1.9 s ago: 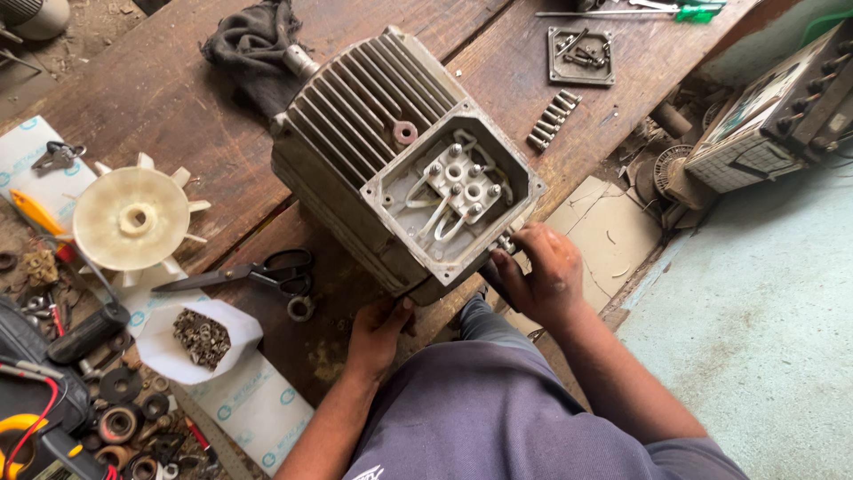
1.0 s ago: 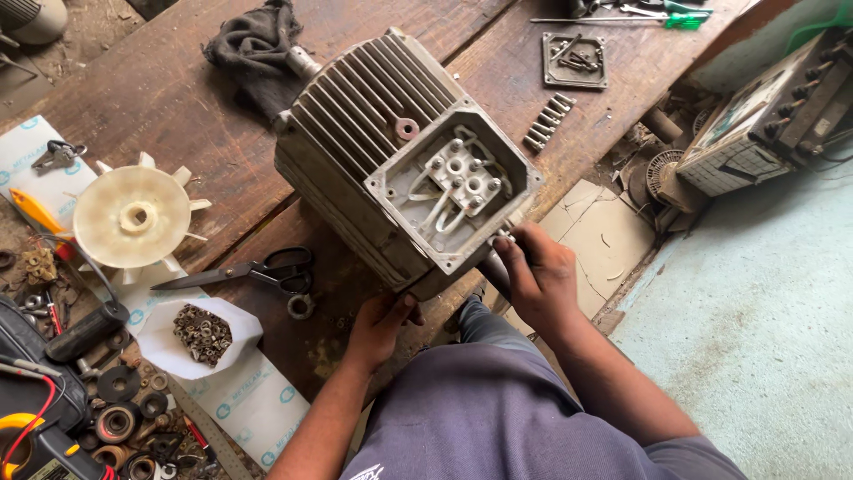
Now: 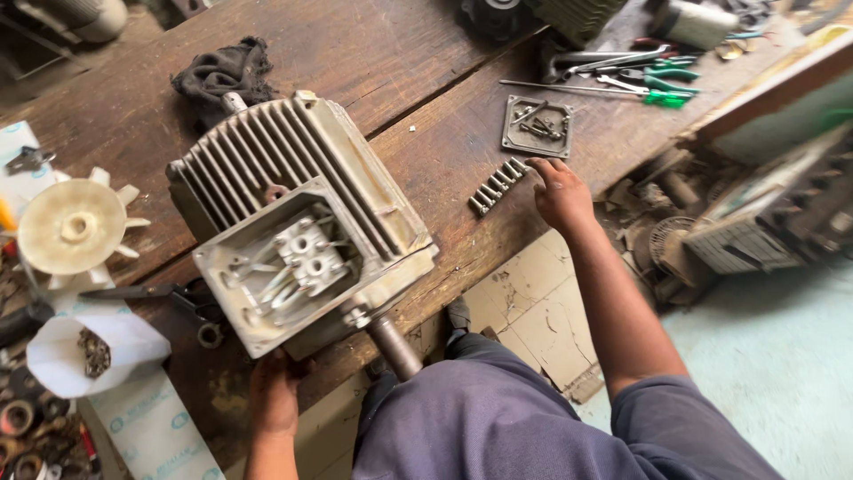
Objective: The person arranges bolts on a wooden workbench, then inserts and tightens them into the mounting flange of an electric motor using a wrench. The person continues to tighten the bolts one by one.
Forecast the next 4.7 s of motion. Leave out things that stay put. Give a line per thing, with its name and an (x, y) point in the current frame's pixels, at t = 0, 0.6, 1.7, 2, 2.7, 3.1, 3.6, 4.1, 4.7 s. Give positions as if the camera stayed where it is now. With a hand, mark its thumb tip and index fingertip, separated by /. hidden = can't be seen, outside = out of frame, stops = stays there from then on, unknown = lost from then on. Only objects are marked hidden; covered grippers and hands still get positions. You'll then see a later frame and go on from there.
silver hex bolt: (520, 165) (458, 261) (439, 257) (440, 263) (444, 265) (442, 264) stops
left hand: (277, 353)/(293, 343) (263, 367)/(274, 352) (278, 375)/(282, 358) (286, 382)/(286, 363) (304, 398)/(293, 369) (305, 392)/(291, 362) (301, 390)/(289, 361) (292, 386)/(284, 355) (279, 387)/(279, 351)
right hand: (536, 188)/(532, 164) (475, 279)/(467, 267) (451, 269)/(447, 259) (447, 279)/(450, 265) (453, 277)/(447, 278) (455, 271)/(449, 284) (459, 267)/(449, 287) (450, 274)/(445, 286) (453, 267)/(449, 288)

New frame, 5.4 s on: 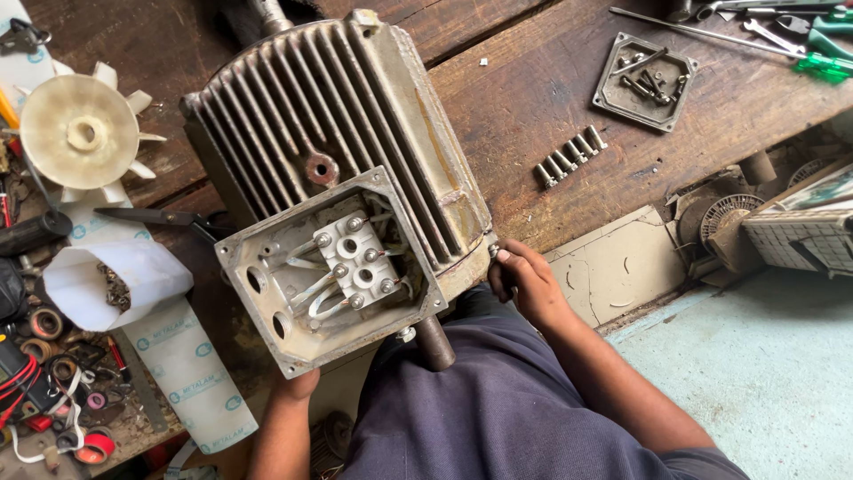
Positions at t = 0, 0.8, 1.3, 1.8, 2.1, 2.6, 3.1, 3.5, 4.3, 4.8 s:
silver hex bolt: (545, 176) (545, 176) (547, 177) (531, 312) (339, 338) (335, 336) (344, 325) (348, 324) (346, 317) (340, 313)
left hand: (313, 337)/(304, 299) (307, 329)/(308, 294) (314, 309)/(321, 294) (319, 332)/(330, 331) (342, 333)/(358, 323) (351, 321)/(366, 318) (344, 324)/(359, 314) (339, 330)/(351, 316) (329, 316)/(342, 309) (328, 321)/(344, 313)
right hand: (504, 252)/(490, 261) (506, 248)/(498, 264) (565, 191)/(559, 170) (535, 318)/(536, 306) (359, 360)/(351, 347) (353, 354)/(338, 343) (350, 339)/(346, 333) (352, 331)/(356, 326) (352, 327)/(354, 317) (346, 328)/(340, 332)

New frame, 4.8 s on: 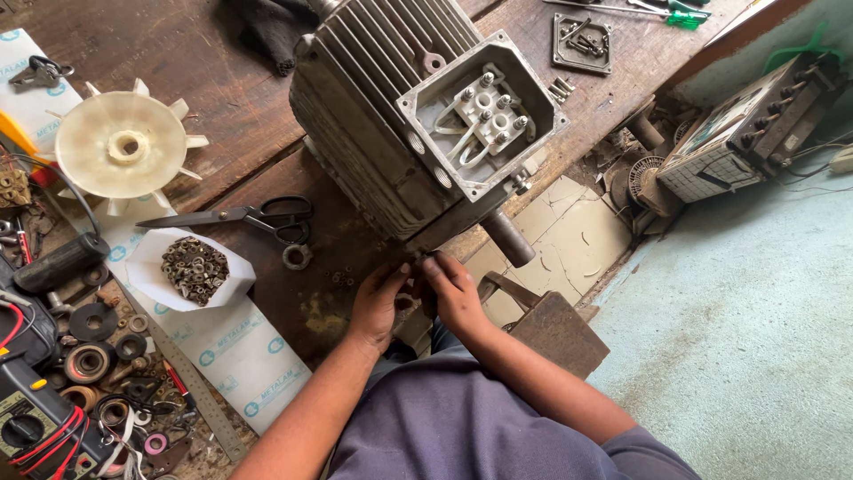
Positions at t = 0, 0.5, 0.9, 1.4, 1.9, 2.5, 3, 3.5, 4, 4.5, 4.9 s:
silver hex bolt: (414, 257) (420, 260) (413, 262) (486, 288) stops
silver hex bolt: (565, 85) (565, 85) (565, 85) (565, 85) (565, 85) (565, 85) (564, 85) (578, 69) (557, 157) (518, 223) hidden
silver hex bolt: (558, 92) (558, 92) (558, 92) (558, 92) (558, 92) (558, 92) (558, 92) (568, 77) (571, 70) stops
left hand: (406, 268)/(412, 266) (407, 268)/(418, 267) (399, 275)/(412, 271) (397, 276)/(396, 274) (416, 265)/(400, 277) (389, 279)/(395, 281) (387, 278)/(403, 277) (399, 267)/(406, 271) (389, 271)/(397, 276) (339, 240)/(332, 225) (304, 103)/(318, 99)
right hand: (428, 264)/(419, 276) (433, 281)/(428, 272) (534, 230)/(539, 215) (547, 184)/(549, 172) (555, 155)/(557, 145) (569, 120)/(573, 103) (564, 104)/(563, 89) (580, 86)/(583, 82) (559, 182)/(562, 172) (534, 218)/(512, 221) (486, 242)/(477, 232)

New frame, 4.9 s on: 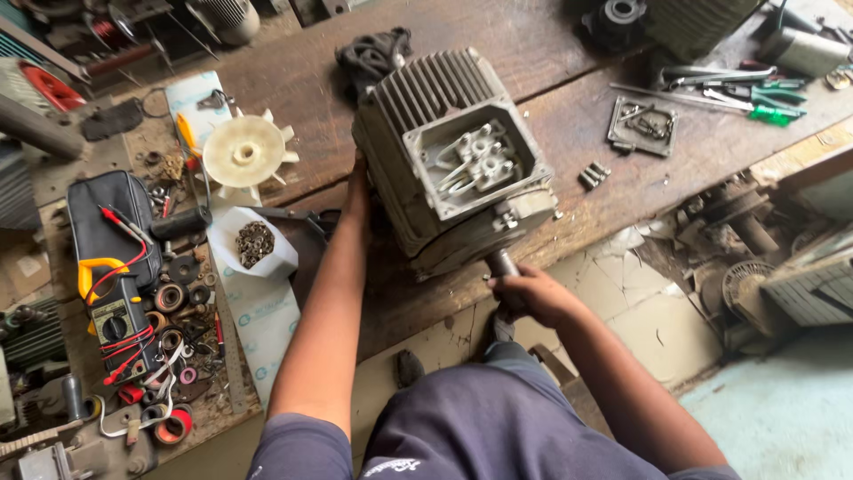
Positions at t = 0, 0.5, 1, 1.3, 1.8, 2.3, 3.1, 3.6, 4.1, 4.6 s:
grey finned electric motor: (450, 160) (453, 162) (506, 213) (511, 209) stops
left hand: (357, 134)/(378, 137) (357, 140)/(394, 139) (406, 214)/(438, 212) (419, 201)/(452, 213) (425, 195)/(457, 213) (444, 260)/(464, 257) (510, 319)/(505, 310) (529, 295)/(538, 282) (530, 275)/(546, 271) (520, 308)/(518, 312)
right hand: (490, 280)/(490, 273) (492, 285)/(487, 274) (566, 345)/(554, 330) (572, 330)/(562, 326) (544, 312)/(530, 313) (545, 307)/(543, 295) (548, 312)/(554, 292) (537, 287)/(529, 286) (544, 286)/(539, 281) (552, 283)/(527, 297)

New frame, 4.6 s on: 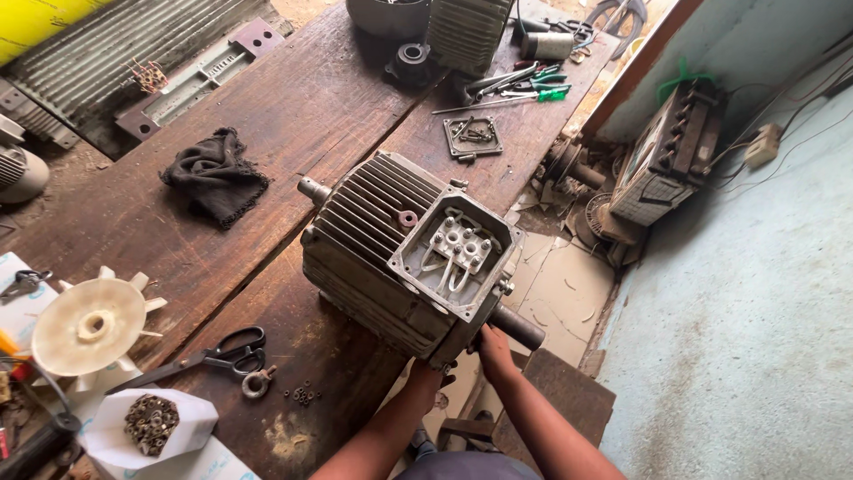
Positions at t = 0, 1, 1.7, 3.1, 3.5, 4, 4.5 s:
left hand: (456, 332)/(456, 336) (431, 380)/(440, 380) (436, 377)/(447, 373) (433, 372)/(438, 373) (445, 404)/(448, 392) (455, 434)/(458, 422) (431, 436)/(438, 427)
right hand: (470, 297)/(457, 320) (466, 316)/(459, 319) (466, 301)/(458, 322) (464, 295)/(463, 315) (474, 322)/(470, 306) (462, 300)/(449, 311) (472, 304)/(458, 325)

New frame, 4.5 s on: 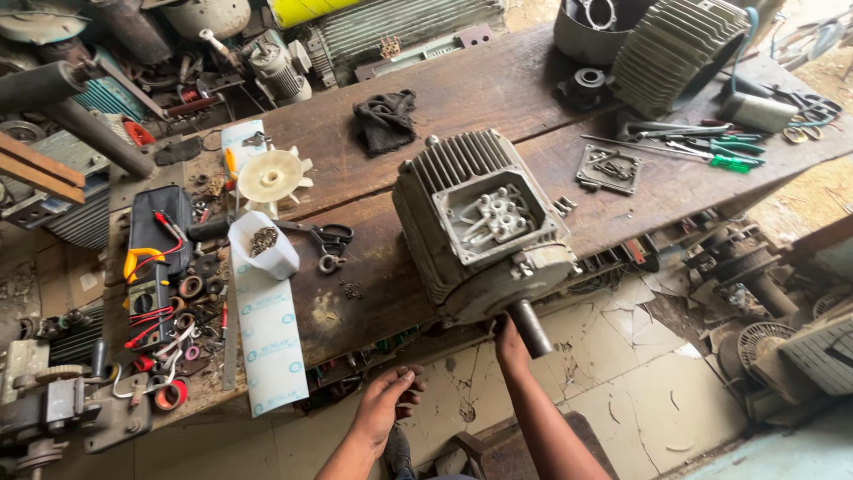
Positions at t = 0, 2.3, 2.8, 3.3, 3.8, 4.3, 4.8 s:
right hand: (508, 297)/(488, 308) (499, 289)/(491, 301) (505, 289)/(498, 300) (502, 299)/(493, 310) (496, 359)/(493, 364) (448, 304)/(456, 280) (441, 288)/(444, 268)

